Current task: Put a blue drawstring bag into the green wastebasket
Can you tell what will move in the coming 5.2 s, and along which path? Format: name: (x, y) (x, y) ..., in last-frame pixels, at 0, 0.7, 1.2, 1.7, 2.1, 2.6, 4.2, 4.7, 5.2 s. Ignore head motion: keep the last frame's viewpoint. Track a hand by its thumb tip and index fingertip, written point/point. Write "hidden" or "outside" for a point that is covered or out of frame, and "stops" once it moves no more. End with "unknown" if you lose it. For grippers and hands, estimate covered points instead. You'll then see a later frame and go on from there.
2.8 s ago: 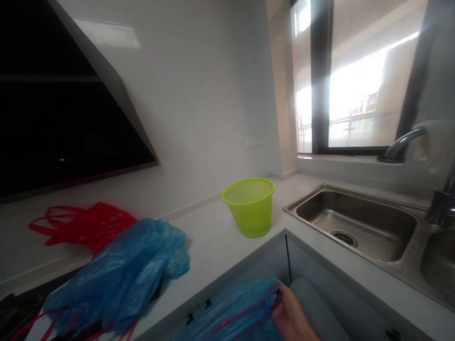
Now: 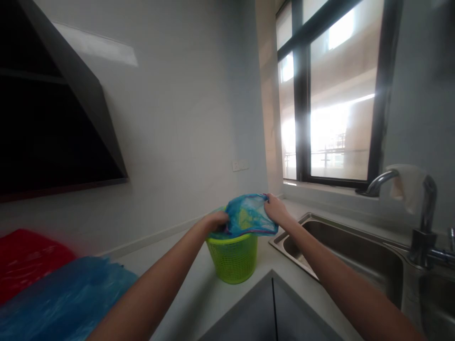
blue drawstring bag: (249, 217) (240, 226) (235, 227) (233, 228) (231, 226) (232, 227) (232, 238) (234, 239) (243, 233)
green plastic wastebasket: (233, 250) (233, 250) (233, 250) (233, 250) (233, 250) (233, 250) (234, 251) (233, 251) (244, 248)
left hand: (235, 215)/(234, 212) (215, 211)/(216, 218) (210, 209)/(207, 208) (199, 223)/(201, 223) (199, 232)/(198, 234) (200, 248)/(200, 247) (209, 223)/(207, 226) (212, 230)/(210, 229) (224, 237)/(222, 241)
right hand: (268, 202)/(264, 201) (266, 209)/(263, 211) (254, 211)/(254, 212) (264, 211)/(262, 213) (264, 228)/(264, 232) (261, 239)/(258, 235) (262, 221)/(267, 232) (267, 234)/(268, 237) (270, 215)/(273, 221)

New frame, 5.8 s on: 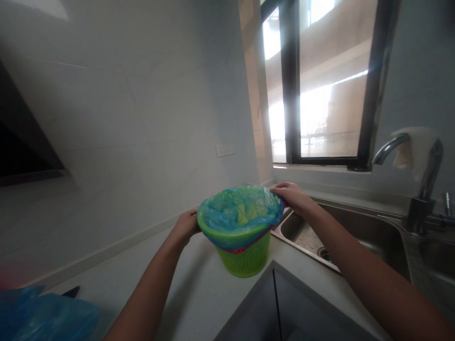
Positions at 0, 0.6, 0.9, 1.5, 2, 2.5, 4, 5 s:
blue drawstring bag: (240, 216) (229, 216) (227, 219) (224, 225) (231, 222) (228, 216) (226, 224) (228, 217)
green plastic wastebasket: (242, 238) (232, 246) stops
left hand: (208, 219)/(207, 217) (197, 210)/(193, 206) (186, 214)/(188, 209) (192, 214)/(188, 216) (206, 222)/(205, 221) (198, 207)/(193, 209) (189, 218)/(191, 216) unknown
right hand: (270, 192)/(273, 190) (266, 193)/(270, 188) (265, 192)/(269, 186) (267, 217)/(278, 224) (266, 202)/(268, 206) (263, 199)/(266, 187) (269, 191)/(267, 193) (268, 193)/(272, 191)

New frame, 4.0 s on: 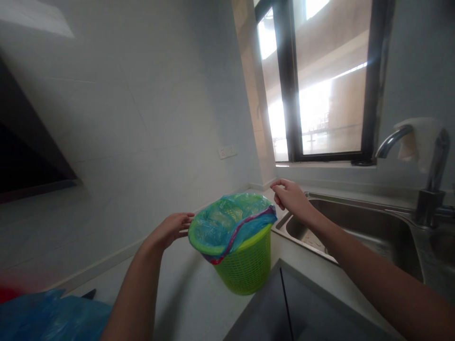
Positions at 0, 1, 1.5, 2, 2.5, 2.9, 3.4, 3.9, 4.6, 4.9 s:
blue drawstring bag: (231, 224) (233, 218) (233, 221) (232, 224) (231, 222) (235, 222) (233, 216) (233, 212) (234, 217) (235, 210)
right hand: (272, 190)/(270, 193) (271, 192)/(275, 190) (262, 194)/(263, 194) (259, 199)/(261, 199) (265, 182)/(264, 186) (239, 189)/(244, 194) (237, 188)/(238, 184) (258, 175)/(258, 173) (265, 186)/(266, 188) (265, 180)/(266, 185)

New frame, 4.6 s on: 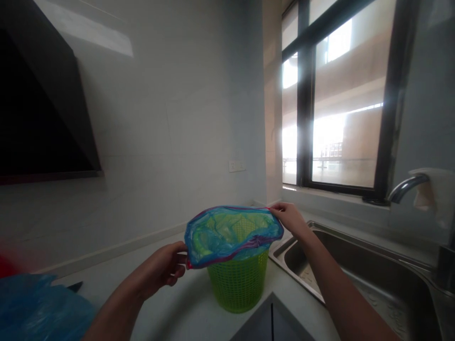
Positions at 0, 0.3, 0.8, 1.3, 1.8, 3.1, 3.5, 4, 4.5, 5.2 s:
blue drawstring bag: (233, 236) (235, 229) (238, 221) (237, 221) (238, 218) (236, 219) (239, 223) (240, 228) (235, 224) (232, 221)
left hand: (194, 243)/(194, 257) (192, 243)/(182, 258) (197, 205)/(196, 201) (187, 200)/(186, 201) (192, 207)/(187, 201) (192, 204)/(182, 201) (211, 207)/(203, 202) (201, 201)/(197, 205) (189, 208)/(182, 204) (188, 208)/(179, 193)
right hand: (269, 209)/(270, 211) (270, 203)/(270, 208) (269, 201)/(269, 204) (286, 192)/(289, 198) (293, 188)/(298, 192) (296, 200)/(305, 194) (294, 195)/(302, 191) (279, 198)/(279, 190) (288, 200)/(292, 195) (291, 201)/(295, 197)

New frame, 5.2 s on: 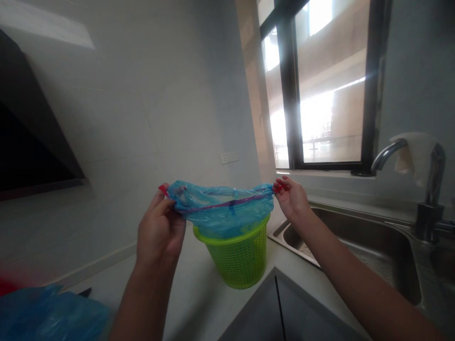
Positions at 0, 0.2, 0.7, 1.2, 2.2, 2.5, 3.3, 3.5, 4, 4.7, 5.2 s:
blue drawstring bag: (226, 207) (233, 209) (232, 207) (238, 215) (229, 211) (238, 225) (241, 227) stops
left hand: (180, 201)/(168, 187) (197, 204)/(188, 189) (180, 203)/(174, 201) (205, 198)/(196, 183) (174, 189)/(173, 188) (215, 202)/(221, 206) (241, 212)/(234, 206) (238, 208)/(233, 207) (232, 209)/(234, 207) (243, 213)/(245, 210) (238, 211)/(240, 206)
right hand: (281, 182)/(286, 177) (287, 182)/(291, 177) (287, 183)/(294, 183) (282, 178)/(282, 175) (282, 183)/(289, 181) (255, 188)/(252, 189) (236, 204)/(237, 224) (237, 204)/(238, 220) (237, 202)/(240, 213) (242, 198)/(251, 199) (241, 203)/(248, 219)

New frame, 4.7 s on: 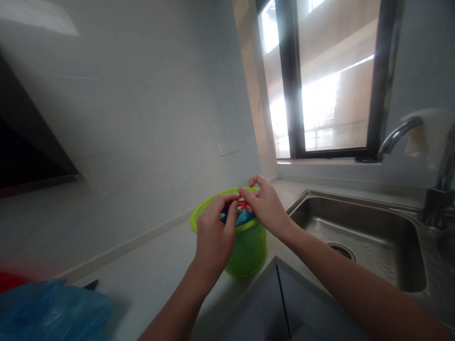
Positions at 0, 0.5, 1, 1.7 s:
blue drawstring bag: (241, 217) (240, 218) (231, 218) (231, 202)
left hand: (238, 204)/(241, 201) (233, 202)/(235, 197) (227, 198)/(231, 199) (183, 190)/(174, 190)
right hand: (238, 189)/(248, 189) (236, 193)/(244, 211) (231, 205)/(226, 202) (273, 165)/(273, 176)

